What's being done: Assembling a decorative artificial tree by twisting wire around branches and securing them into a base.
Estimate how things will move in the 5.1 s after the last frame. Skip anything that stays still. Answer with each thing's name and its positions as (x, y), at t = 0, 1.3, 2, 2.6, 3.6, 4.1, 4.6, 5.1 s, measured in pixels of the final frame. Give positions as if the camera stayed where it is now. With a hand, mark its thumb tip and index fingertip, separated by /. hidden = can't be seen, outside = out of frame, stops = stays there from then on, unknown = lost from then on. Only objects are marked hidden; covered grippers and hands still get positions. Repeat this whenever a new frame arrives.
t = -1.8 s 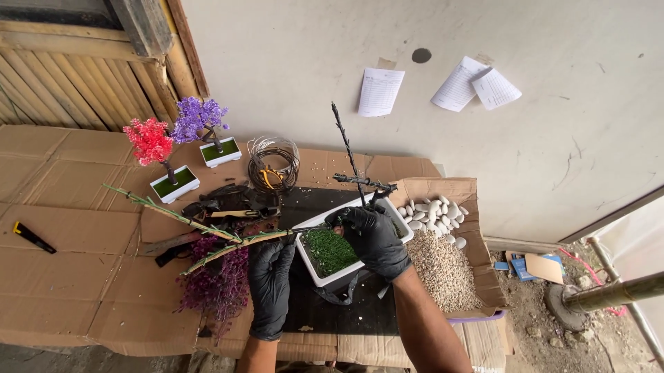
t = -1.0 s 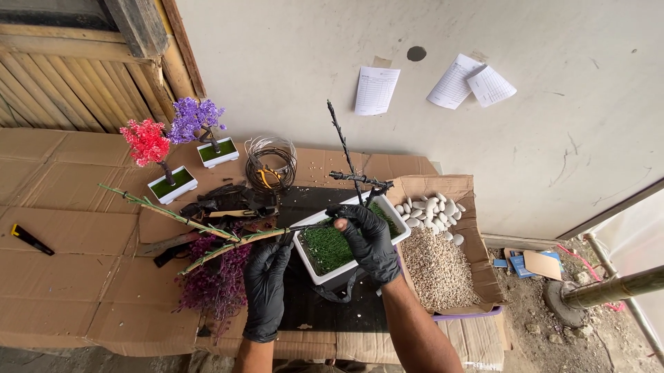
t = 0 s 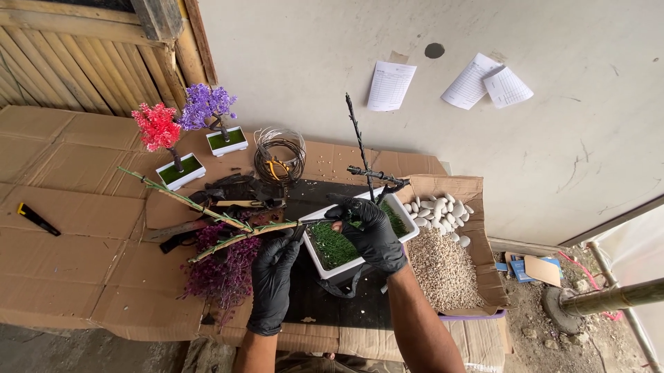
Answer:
black plastic wrapping strip: (298, 232) (300, 238) (297, 242) (293, 285) (292, 221) (288, 210) stops
left hand: (295, 248)/(293, 233) (291, 255)/(291, 244) (292, 261)/(292, 250) (301, 324)/(304, 313) (298, 223)/(292, 219) (302, 212)/(285, 205) (309, 217)/(297, 208) (293, 240)/(289, 230)
right hand: (331, 225)/(332, 202) (318, 224)/(307, 234) (308, 253)/(315, 250) (294, 268)/(287, 259) (300, 212)/(293, 210) (292, 179)/(288, 175) (283, 189)/(283, 186) (283, 194)/(276, 189)

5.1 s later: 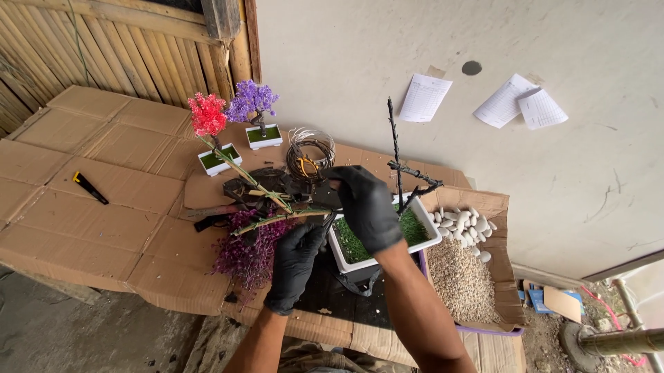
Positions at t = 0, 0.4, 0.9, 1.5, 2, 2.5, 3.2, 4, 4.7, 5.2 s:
black plastic wrapping strip: (325, 197) (327, 249) (324, 223) (320, 200) (316, 197) (317, 190) (315, 234) (325, 234) (329, 199) (320, 198)
left hand: (326, 228)/(323, 219) (323, 257)/(327, 258) (321, 230)/(327, 222) (336, 205)/(328, 200) (333, 198)/(317, 186) (323, 210)/(306, 190) (314, 253)/(314, 246) (332, 209)/(324, 207) (326, 204)/(317, 203) (329, 209)/(310, 199)
right hand: (328, 180)/(322, 175) (333, 243)/(332, 229) (339, 230)/(327, 218) (327, 190)/(319, 185) (310, 196)/(315, 191) (322, 174)/(317, 162) (328, 230)/(329, 220) (330, 256)/(327, 246) (346, 186)/(341, 187) (327, 184)/(330, 186)

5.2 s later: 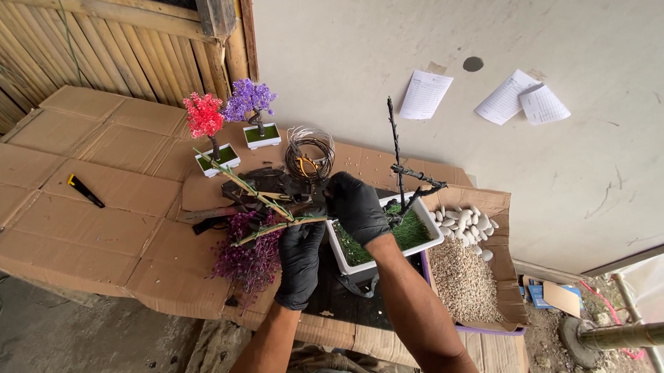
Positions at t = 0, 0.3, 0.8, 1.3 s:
left hand: (329, 211)/(310, 201) (340, 210)/(322, 191) (329, 185)/(320, 164) (328, 194)/(329, 173)

